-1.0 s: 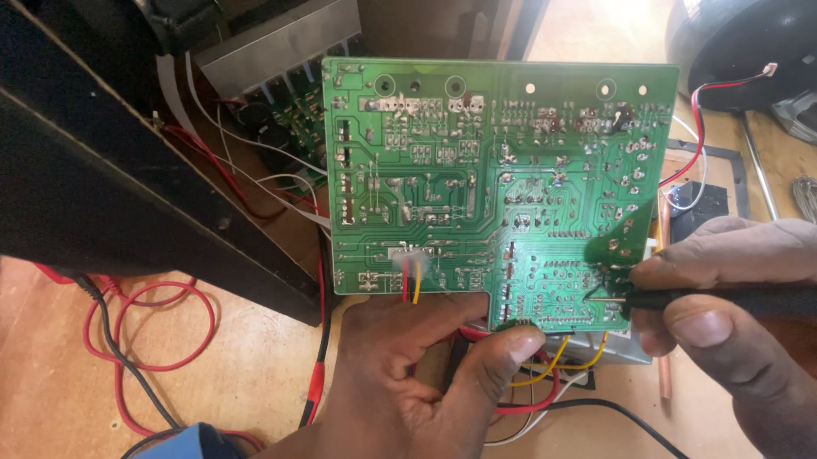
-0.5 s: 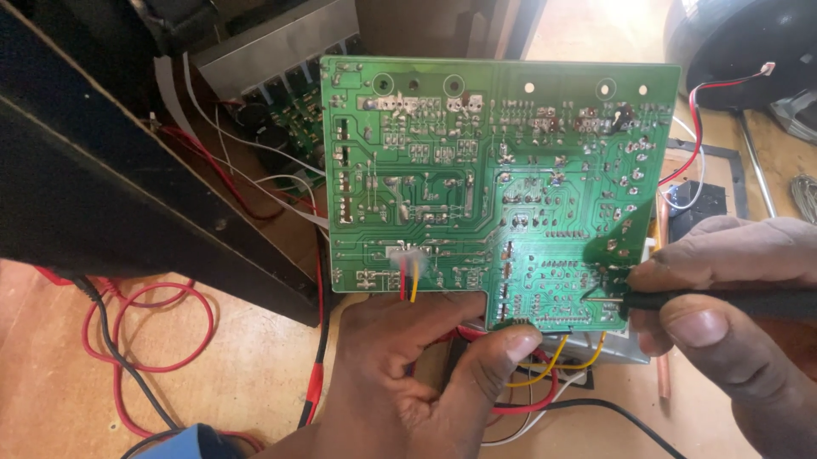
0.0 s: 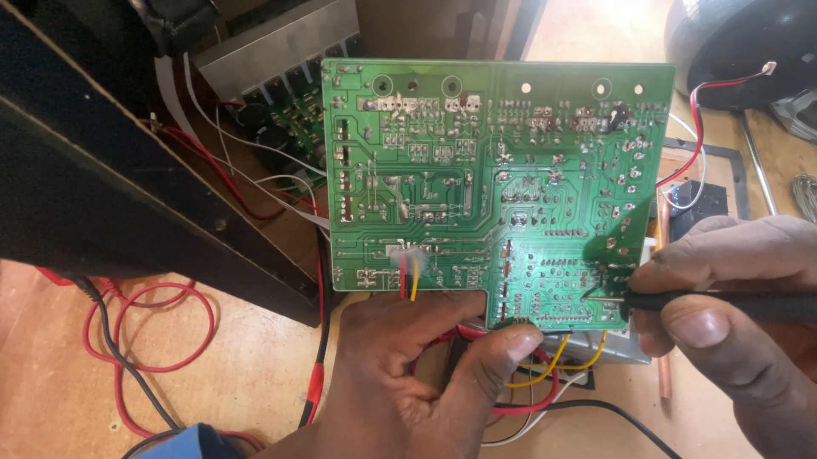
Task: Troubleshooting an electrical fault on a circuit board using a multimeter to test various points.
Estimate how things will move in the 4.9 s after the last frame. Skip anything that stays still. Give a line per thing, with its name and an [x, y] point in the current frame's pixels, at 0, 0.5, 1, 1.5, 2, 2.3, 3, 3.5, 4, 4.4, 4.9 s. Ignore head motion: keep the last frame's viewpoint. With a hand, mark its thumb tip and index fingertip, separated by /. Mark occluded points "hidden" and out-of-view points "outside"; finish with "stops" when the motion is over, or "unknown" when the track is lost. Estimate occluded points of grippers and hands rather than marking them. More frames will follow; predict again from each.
large green circuit board: [495, 187] [498, 191] [503, 191] [512, 191] [507, 193] [504, 193] [494, 189] [501, 192] [486, 197] [480, 217] [479, 226]
black multimeter probe: [715, 303] [717, 312] [708, 313] [699, 308] [713, 314] [719, 317] [717, 314] [709, 315] [717, 311] [706, 297] [699, 288]
left hand: [530, 325]/[472, 377] [528, 329]/[538, 338] [530, 328]/[458, 373] [528, 338]/[501, 330] [533, 335]/[458, 379] [535, 330]/[474, 371] [537, 331]/[548, 328] [520, 340]/[493, 318] [534, 319]/[523, 352] [523, 298]/[459, 360] [527, 285]/[493, 351]
right hand: [685, 308]/[650, 272] [681, 316]/[650, 283] [677, 310]/[646, 287] [688, 309]/[656, 280] [702, 319]/[660, 279] [697, 328]/[661, 284] [697, 318]/[657, 288] [686, 313]/[652, 289] [699, 313]/[658, 280] [686, 299]/[648, 268] [684, 293]/[647, 259]

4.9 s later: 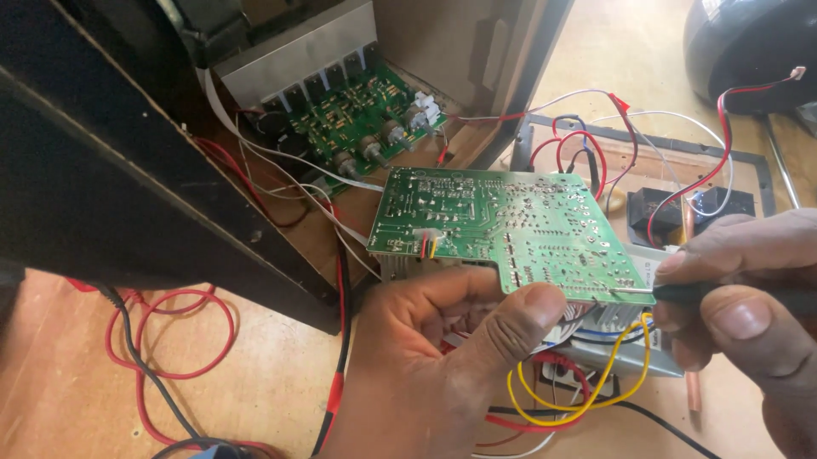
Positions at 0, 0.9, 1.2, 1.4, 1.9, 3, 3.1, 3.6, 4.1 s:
large green circuit board: [500, 229] [499, 200] [512, 176] [514, 185] [518, 208] [511, 196] [508, 198] [511, 203] [504, 199]
black multimeter probe: [733, 295] [740, 327] [748, 324] [750, 328] [751, 355] [736, 372] [734, 372] [730, 358] [728, 364]
left hand: [552, 290]/[517, 359] [579, 325]/[538, 372] [573, 332]/[551, 364] [574, 342]/[556, 370] [569, 342]/[595, 327] [572, 335]/[591, 319] [568, 334]/[585, 328] [559, 343]/[532, 398] [561, 345]/[529, 399]
right hand: [717, 300]/[675, 264] [722, 336]/[686, 302] [735, 337]/[694, 298] [736, 340]/[701, 304] [728, 376]/[717, 318] [730, 378]/[693, 328] [729, 377]/[692, 328] [726, 364]/[693, 315] [720, 377]/[685, 322]

